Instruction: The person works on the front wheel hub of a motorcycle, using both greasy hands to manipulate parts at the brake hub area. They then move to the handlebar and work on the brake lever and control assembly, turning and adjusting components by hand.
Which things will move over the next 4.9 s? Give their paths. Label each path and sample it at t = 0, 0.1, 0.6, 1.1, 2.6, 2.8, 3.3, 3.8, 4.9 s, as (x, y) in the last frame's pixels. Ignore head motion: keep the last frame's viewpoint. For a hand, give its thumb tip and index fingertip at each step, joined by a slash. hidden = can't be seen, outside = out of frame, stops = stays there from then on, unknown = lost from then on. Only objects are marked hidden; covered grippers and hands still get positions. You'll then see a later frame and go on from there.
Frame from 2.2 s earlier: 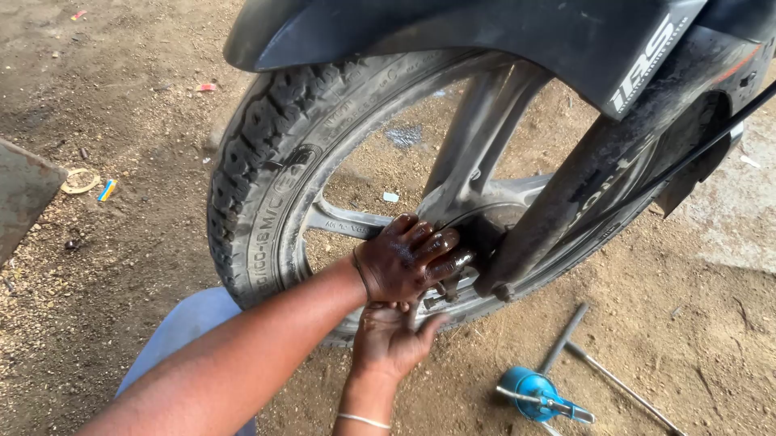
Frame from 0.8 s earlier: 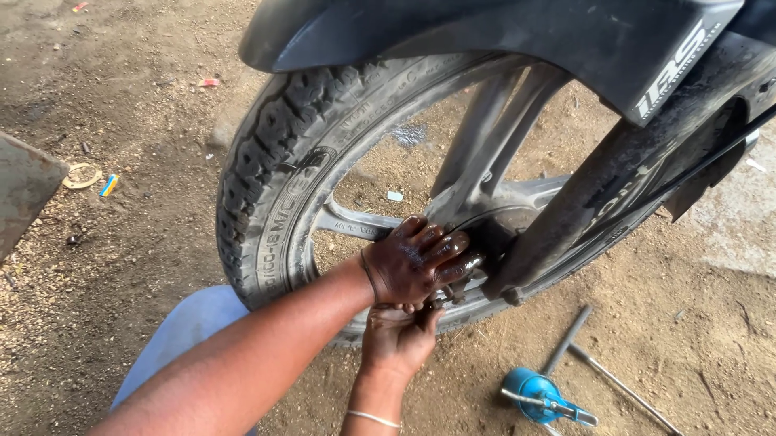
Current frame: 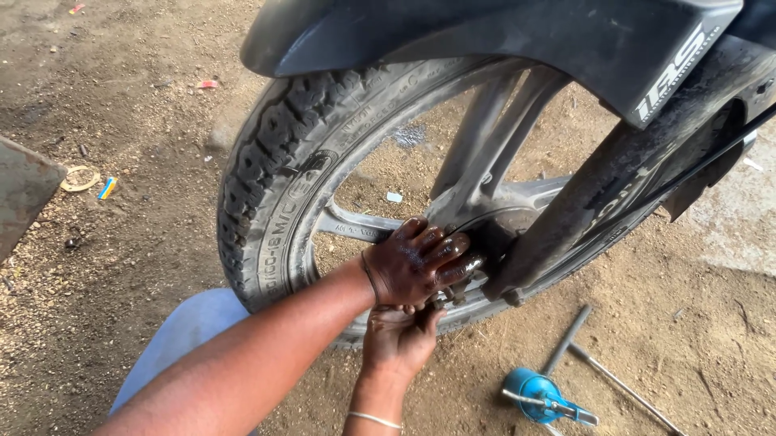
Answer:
right hand: (445, 305)/(430, 276) (456, 315)/(425, 279) (446, 306)/(437, 280) (447, 307)/(434, 280) (451, 304)/(447, 284) (452, 306)/(439, 276) (459, 312)/(440, 276) (466, 312)/(431, 273) (464, 314)/(442, 270)

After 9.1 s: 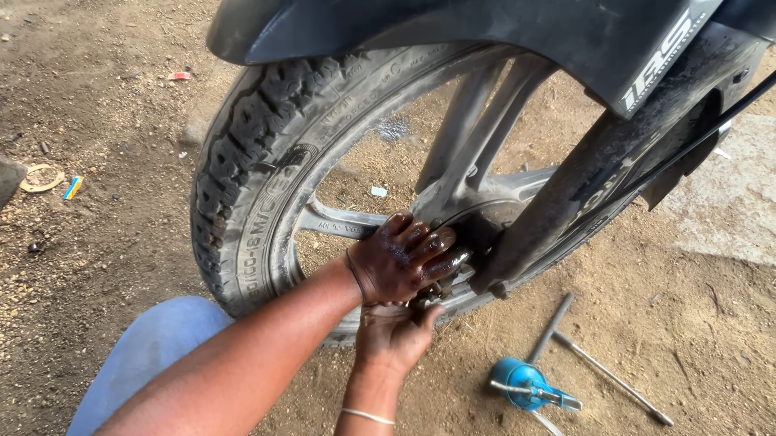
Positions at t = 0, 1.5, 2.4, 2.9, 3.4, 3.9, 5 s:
right hand: (449, 304)/(430, 263) (452, 306)/(428, 264) (440, 296)/(432, 269) (437, 291)/(436, 270) (437, 294)/(430, 270) (448, 303)/(430, 271) (440, 295)/(433, 264)

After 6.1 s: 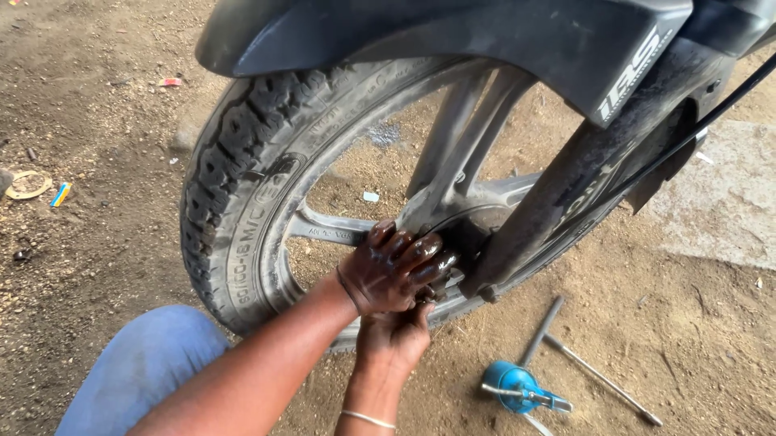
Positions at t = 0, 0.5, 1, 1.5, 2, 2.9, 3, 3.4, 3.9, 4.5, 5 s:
right hand: (428, 304)/(415, 268) (440, 314)/(424, 272) (434, 303)/(430, 281) (435, 299)/(428, 273) (430, 305)/(423, 274) (439, 317)/(417, 272) (428, 304)/(424, 276) (432, 303)/(425, 273) (430, 302)/(426, 273) (429, 301)/(421, 271) (424, 302)/(411, 262)

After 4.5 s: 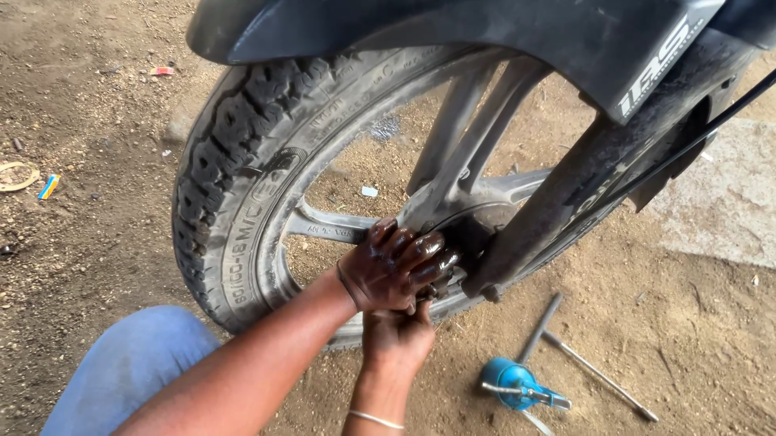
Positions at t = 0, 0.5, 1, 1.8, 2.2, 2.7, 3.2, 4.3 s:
right hand: (427, 295)/(420, 264) (422, 296)/(409, 255) (425, 294)/(414, 256) (424, 296)/(420, 264) (422, 293)/(417, 259) (424, 303)/(426, 280) (434, 304)/(429, 287) (416, 300)/(415, 290)

